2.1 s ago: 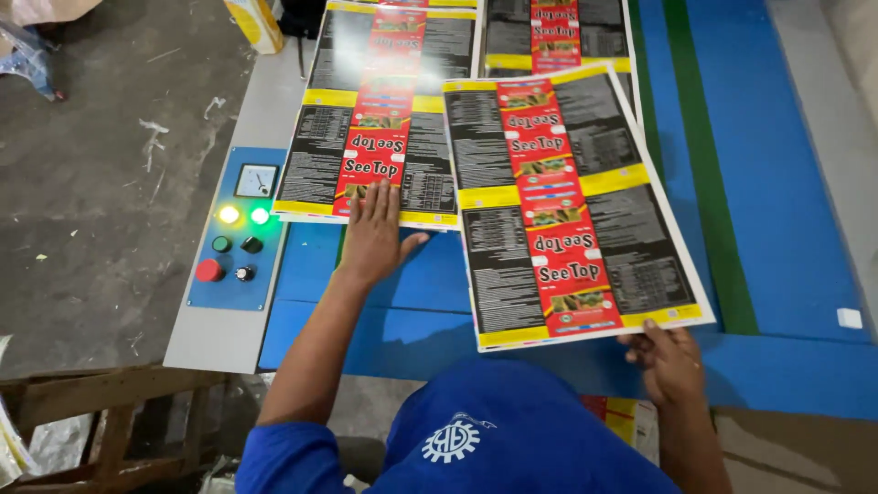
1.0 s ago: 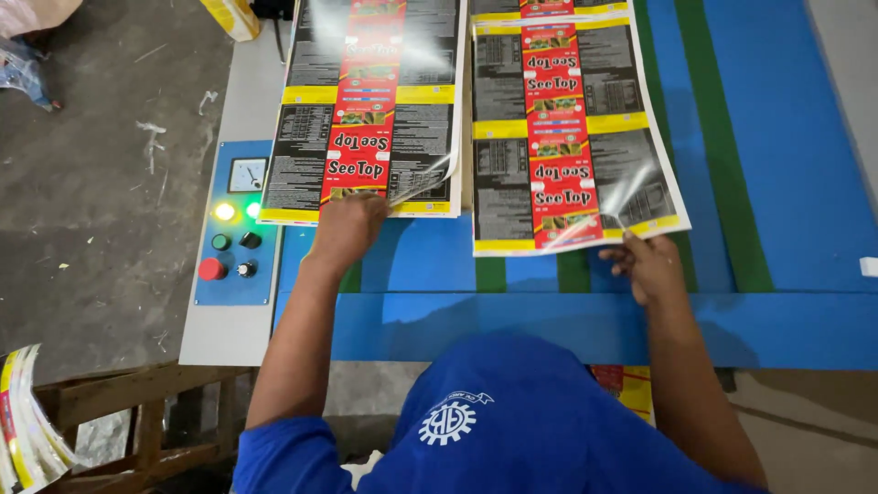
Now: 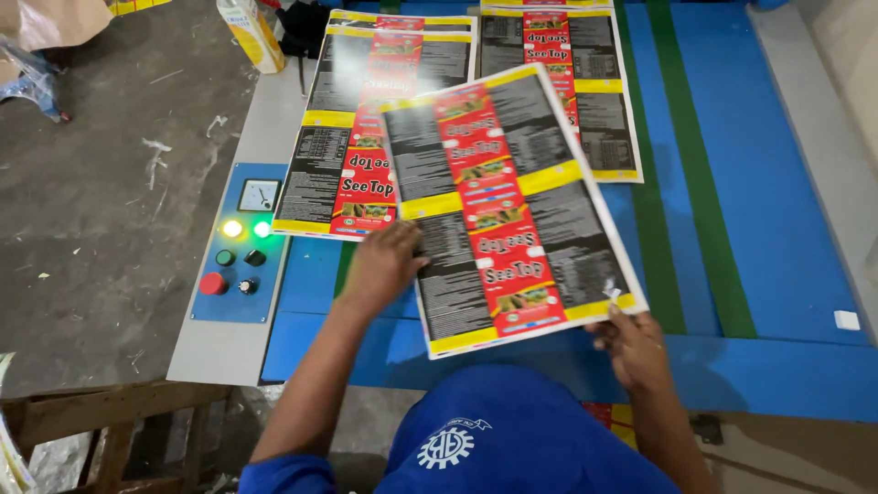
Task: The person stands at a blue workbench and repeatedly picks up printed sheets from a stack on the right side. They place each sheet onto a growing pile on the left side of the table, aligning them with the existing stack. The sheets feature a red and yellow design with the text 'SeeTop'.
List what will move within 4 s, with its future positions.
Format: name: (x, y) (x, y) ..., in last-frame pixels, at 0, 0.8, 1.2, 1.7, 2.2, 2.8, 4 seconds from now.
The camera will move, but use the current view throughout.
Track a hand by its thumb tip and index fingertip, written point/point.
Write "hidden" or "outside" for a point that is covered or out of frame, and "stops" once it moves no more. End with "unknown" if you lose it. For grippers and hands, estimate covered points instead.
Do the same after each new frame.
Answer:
SeeTop printed sheet: (497, 199) (565, 227) (563, 167) (558, 66) (558, 66) (558, 66) hidden
SeeTop printed sheet: (368, 123) (382, 122) (383, 124) (428, 157) (511, 196) (580, 226) (573, 92)
SeeTop printed sheet: hidden hidden hidden (319, 135) (319, 135) (378, 127) (456, 179)
left hand: (425, 259)/(420, 238) (372, 215)/(376, 216) (381, 240)/(384, 239) (463, 292)/(474, 272) (419, 246)/(417, 233) (379, 231)/(375, 229) (495, 306)/(506, 282)
right hand: (613, 309)/(607, 302) (665, 357)/(658, 349) (650, 269)/(643, 267) (549, 302)/(545, 284) (615, 312)/(608, 308) (672, 360)/(667, 352) (531, 289)/(521, 285)

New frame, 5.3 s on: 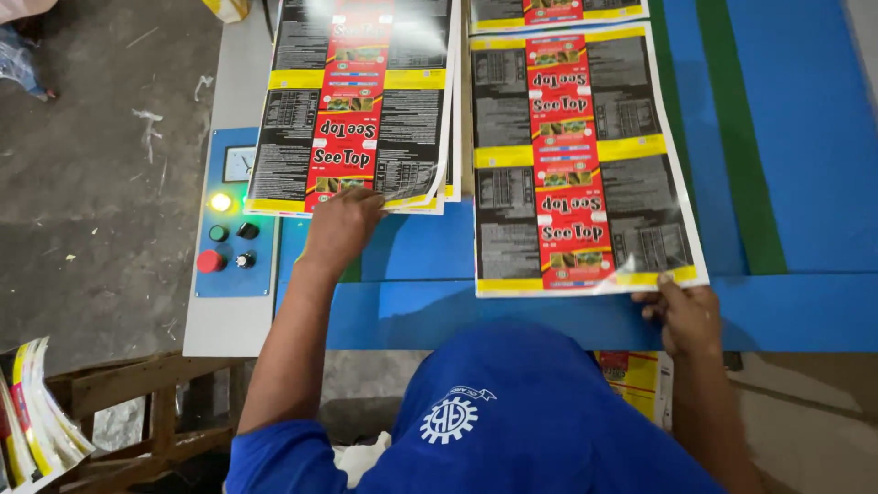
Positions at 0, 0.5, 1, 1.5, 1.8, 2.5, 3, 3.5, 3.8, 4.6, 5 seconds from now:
SeeTop printed sheet: (569, 154) (552, 34) (552, 34) (552, 34) (552, 34) hidden hidden hidden hidden hidden hidden
SeeTop printed sheet: (354, 81) (351, 84) (442, 150) (568, 159) (588, 174) (570, 121) outside outside outside outside hidden
SeeTop printed sheet: hidden hidden (300, 87) (352, 81) (356, 86) (360, 90) (418, 139) (531, 151) (584, 172) (567, 136) (561, 8)
SeeTop printed sheet: hidden hidden hidden hidden hidden hidden (299, 111) (299, 111) (361, 100) (374, 104) (388, 143)
left hand: (383, 213)/(378, 208) (382, 216)/(384, 196) (488, 277)/(484, 243) (378, 215)/(380, 199) (383, 195)/(363, 196) (363, 181)/(362, 174) (498, 270)/(506, 246) (418, 265)/(406, 220) (368, 213)/(369, 208) (388, 201)/(384, 199) (447, 260)/(452, 239)
right hand: (661, 277)/(654, 276) (622, 269)/(621, 251) (568, 257)/(559, 253) (686, 289)/(684, 278) (693, 309)/(688, 299) (665, 240)/(659, 228) (546, 274)/(535, 255) (661, 274)/(656, 264) (701, 299)/(695, 291) (666, 248)/(657, 243) (609, 284)/(608, 264)

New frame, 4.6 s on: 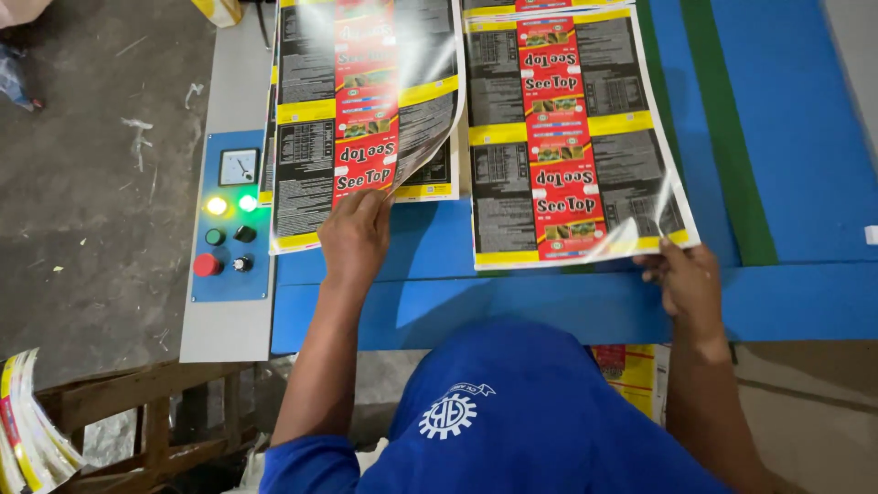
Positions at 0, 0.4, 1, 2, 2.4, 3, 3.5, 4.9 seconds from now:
SeeTop printed sheet: (560, 129) (548, 3) (548, 3) (548, 3) (548, 3) (548, 3) hidden hidden
SeeTop printed sheet: (368, 104) (382, 142) (498, 157) (544, 161) (553, 11) (553, 11) (553, 11) hidden
SeeTop printed sheet: hidden (277, 104) (277, 104) (352, 84) (346, 73) (454, 151) (570, 169) (515, 112)
SeeTop printed sheet: hidden hidden hidden hidden (405, 115) (405, 115) (352, 87) (363, 95)
left hand: (386, 200)/(381, 199) (446, 257)/(450, 236) (410, 215)/(397, 187) (394, 216)/(380, 212) (336, 177)/(340, 157) (504, 272)/(497, 242) (382, 218)/(379, 201) (404, 220)/(409, 194)
right hand: (664, 238)/(655, 234) (608, 276)/(607, 256) (635, 267)/(629, 262) (659, 289)/(652, 283) (660, 251)/(660, 234) (563, 253)/(553, 248) (676, 289)/(672, 280) (587, 263)/(583, 245)

